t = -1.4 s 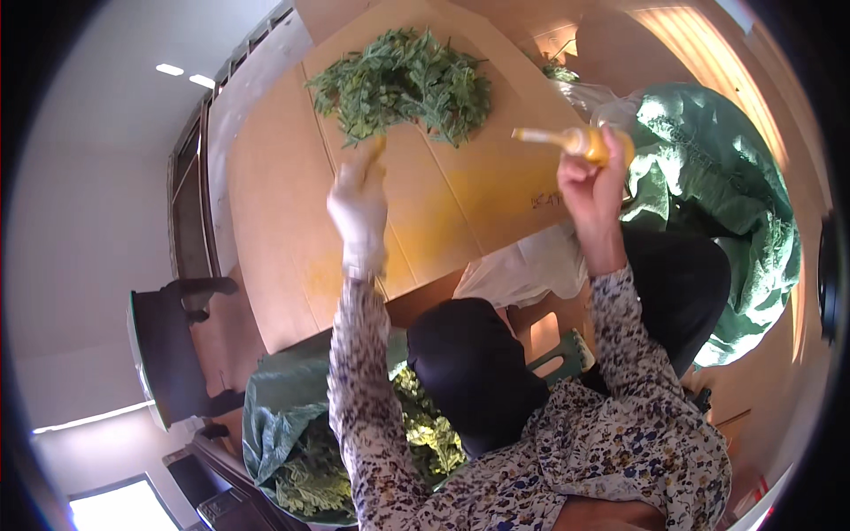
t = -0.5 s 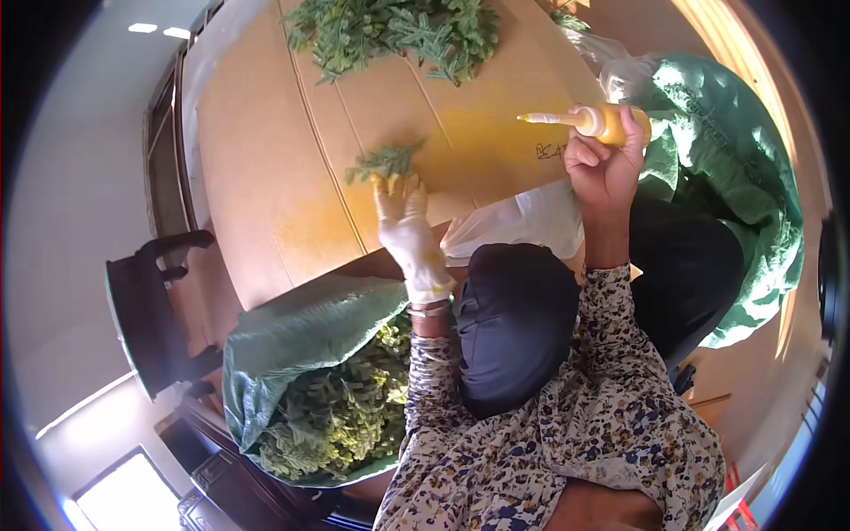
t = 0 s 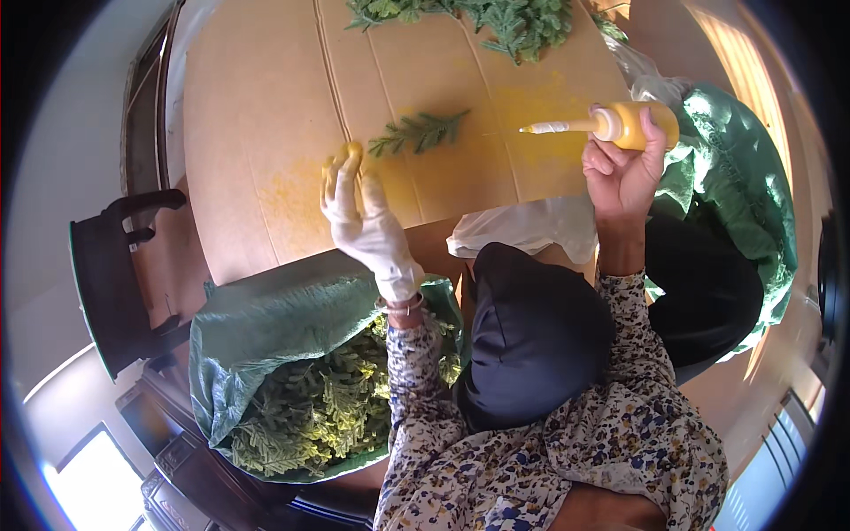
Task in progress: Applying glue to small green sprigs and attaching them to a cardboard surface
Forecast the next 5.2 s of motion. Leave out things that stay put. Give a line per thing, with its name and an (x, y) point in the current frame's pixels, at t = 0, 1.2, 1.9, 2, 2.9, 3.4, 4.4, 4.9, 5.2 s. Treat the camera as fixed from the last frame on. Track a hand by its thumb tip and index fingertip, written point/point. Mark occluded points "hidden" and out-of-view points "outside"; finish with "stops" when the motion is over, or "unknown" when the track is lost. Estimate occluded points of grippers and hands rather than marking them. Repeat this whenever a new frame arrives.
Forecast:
yellow squeeze bottle with needle tip: (630, 125) (525, 87) (526, 91) (524, 89) (555, 97) (581, 99) (616, 102) (603, 110) (625, 127)
small green fir sprig: (420, 133) (424, 140) (422, 140) (422, 140) (424, 143) (426, 143) (265, 355) hidden hidden
left hand: (369, 170)/(353, 153) (421, 161)/(394, 147) (422, 163)/(390, 148) unknown
right hand: (649, 114)/(624, 103) (530, 75)/(516, 74) (512, 78)/(500, 85) (509, 78)/(494, 85) (539, 85)/(535, 85) (569, 83)/(564, 86) (617, 86)/(601, 85) (599, 99)/(579, 86) (629, 121)/(609, 107)

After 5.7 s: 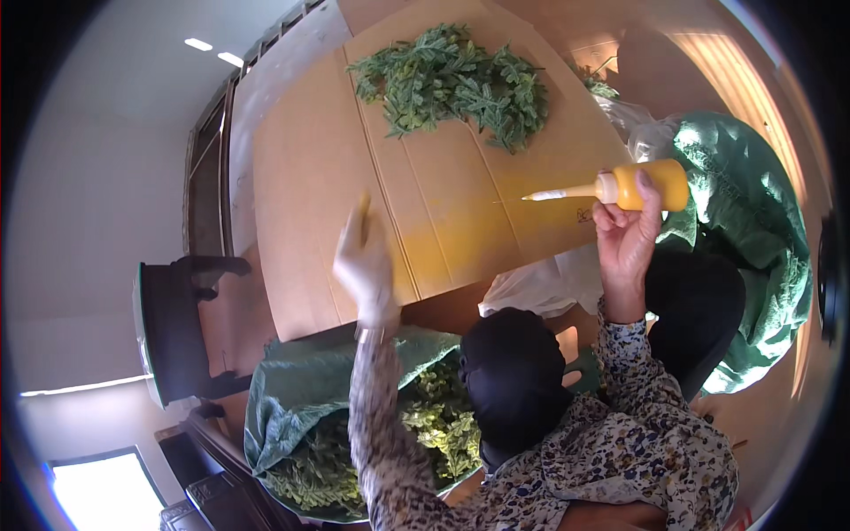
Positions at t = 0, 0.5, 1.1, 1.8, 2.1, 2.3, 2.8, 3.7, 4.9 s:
yellow squeeze bottle with needle tip: (636, 187) (658, 195) (627, 196) (567, 191) (568, 189) (558, 186) (543, 184) (572, 174) (645, 169)
small green fir sprig: hidden (381, 111) (482, 232) (482, 229) (483, 230) (483, 230) (481, 231) (481, 233) (451, 261)
left hand: (378, 223)/(363, 205) (367, 126)/(360, 117) (462, 256)/(439, 233) (483, 248)/(462, 232) (479, 251)/(463, 236) (480, 253)/(460, 236) (479, 254)/(459, 237) (475, 257)/(457, 239) (454, 273)/(439, 269)
right hand: (644, 175)/(628, 169) (669, 185)/(654, 180) (640, 185)/(624, 183) (562, 182)/(551, 185) (563, 176)/(551, 184) (549, 177)/(541, 182) (529, 179)/(524, 182) (561, 168)/(558, 169) (638, 157)/(631, 146)

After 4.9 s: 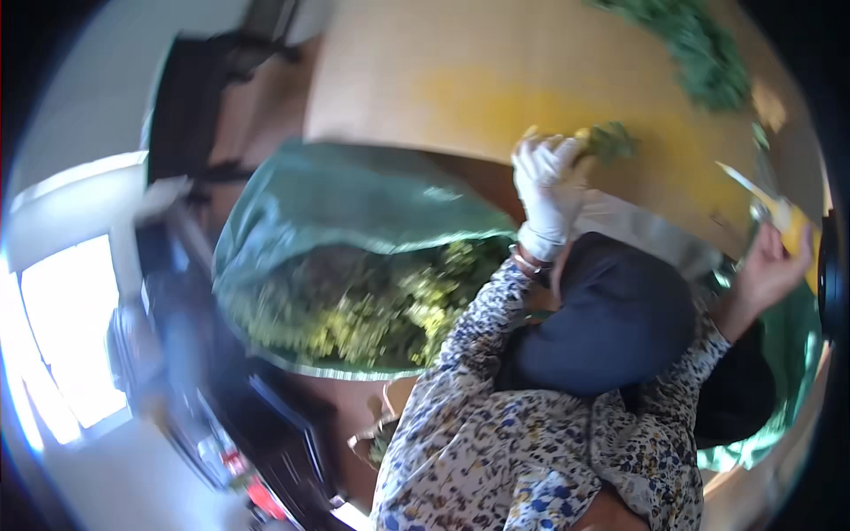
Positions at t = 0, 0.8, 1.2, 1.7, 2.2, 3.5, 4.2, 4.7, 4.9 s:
yellow squeeze bottle with needle tip: (797, 236) (794, 246) (804, 288) (797, 280) (798, 272) (738, 161) (742, 161) (760, 183) (765, 192)
small green fir sprig: hidden hidden hidden outside (625, 115) (631, 127) stops
left hand: (586, 156)/(578, 140) (303, 277)/(271, 267) outside outside (647, 172)/(639, 149) (611, 130)/(584, 89) (608, 130)/(571, 76) stops
right hand: (803, 224)/(797, 206) (807, 243)/(796, 216) (816, 294)/(811, 273) (808, 283)/(801, 267) (811, 277)/(805, 261) (734, 142)/(723, 139) (740, 141)/(725, 134) (756, 163)/(751, 168) (761, 173)/(755, 179)

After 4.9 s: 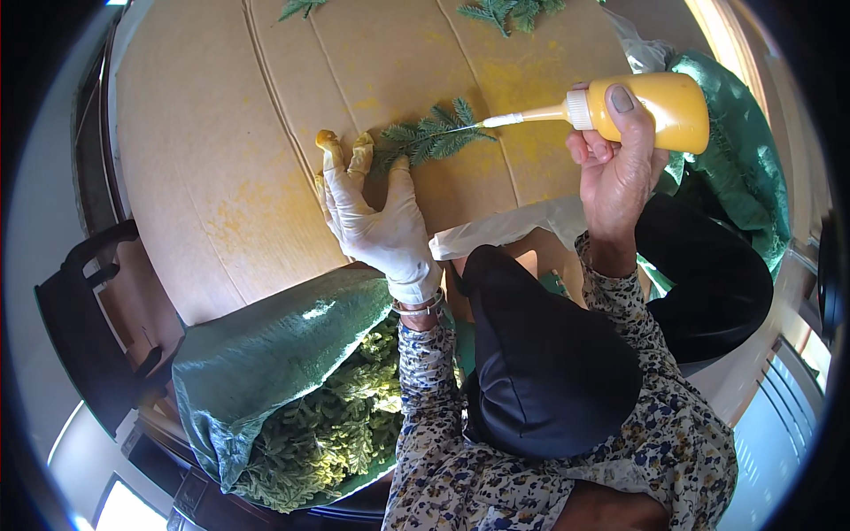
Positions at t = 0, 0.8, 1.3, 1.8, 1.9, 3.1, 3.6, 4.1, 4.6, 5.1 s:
yellow squeeze bottle with needle tip: (631, 110) (661, 128) (596, 95) (637, 108) (618, 99) (708, 148) (680, 132) (724, 174) (741, 206) (730, 230)
small green fir sprig: (429, 137) (430, 138) (430, 135) (431, 135) (431, 136) (432, 131) (252, 477) hidden hidden hidden
left hand: (404, 161)/(331, 143) (401, 160)/(333, 140) (407, 157)/(338, 138) (408, 157)/(338, 137) (408, 157)/(338, 137) (411, 155)/(397, 146) (270, 477)/(263, 483) (283, 409)/(260, 406) (281, 438)/(257, 442) (227, 172)/(227, 138)
right hand: (615, 91)/(610, 99) (665, 112)/(631, 102) (574, 77)/(568, 80) (632, 85)/(596, 78) (612, 78)/(573, 76) (701, 134)/(683, 118) (683, 108)/(661, 111) (742, 167)/(715, 149) (756, 202)/(742, 176) (748, 228)/(733, 205)

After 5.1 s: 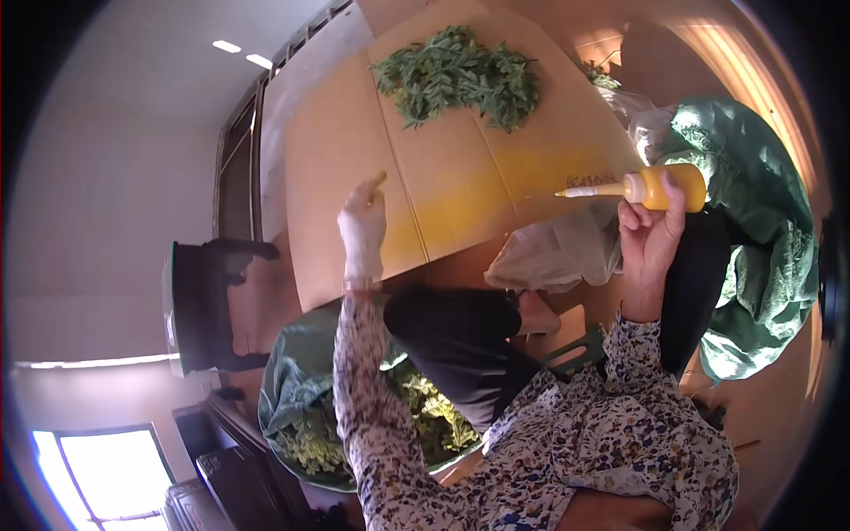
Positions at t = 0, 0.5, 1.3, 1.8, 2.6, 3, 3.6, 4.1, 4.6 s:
yellow squeeze bottle with needle tip: (660, 189) (660, 187) (601, 148) (602, 155) (541, 145) stops
small green fir sprig: hidden (401, 124) (481, 188) (483, 188) (516, 205) (519, 205) (510, 198) (517, 205) (520, 206)
left hand: (377, 193)/(379, 177) (398, 133)/(395, 134) (508, 218)/(504, 209) (456, 205)/(447, 172) (506, 219)/(494, 201) (500, 223)/(494, 203) (515, 227)/(515, 216) (522, 221)/(512, 196) (515, 225)/(510, 196)
right hand: (671, 178)/(657, 170) (673, 177)/(660, 173) (604, 136)/(593, 135) (609, 139)/(598, 136) (540, 133)/(531, 136) (534, 135)/(528, 141) (531, 141)/(519, 152) (534, 140)/(527, 147) (538, 139)/(532, 145)

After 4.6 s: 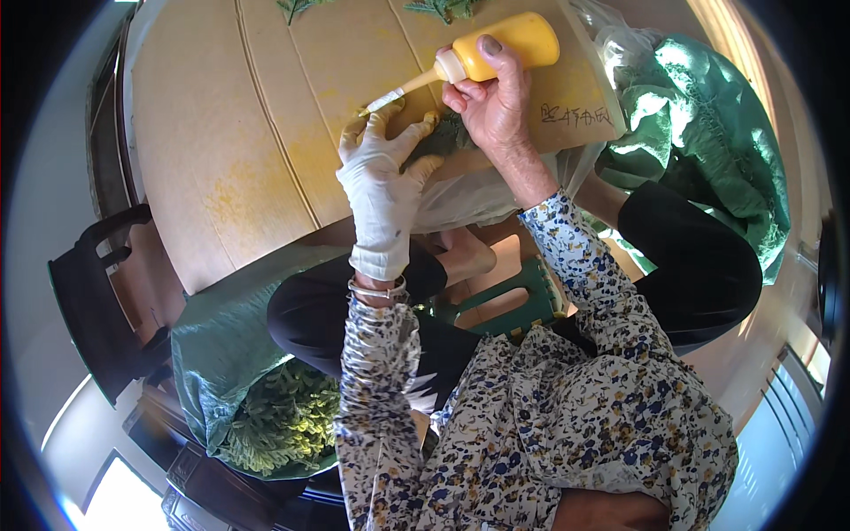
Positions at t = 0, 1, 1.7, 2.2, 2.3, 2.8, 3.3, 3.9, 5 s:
yellow squeeze bottle with needle tip: (493, 50) (565, 77) (573, 73) (558, 70) (564, 66) (578, 64) (603, 62) (619, 63) (620, 49)
small green fir sprig: (442, 137) (443, 132) (442, 131) (443, 131) (443, 132) hidden hidden (445, 128) (210, 369)
right hand: (488, 42)/(470, 49) (544, 69)/(533, 73) (548, 60)/(543, 61) (527, 65)/(523, 64) (534, 61)/(531, 61) (549, 54)/(552, 53) (576, 49)/(579, 55) (594, 45)/(599, 53) (631, 30)/(610, 29)

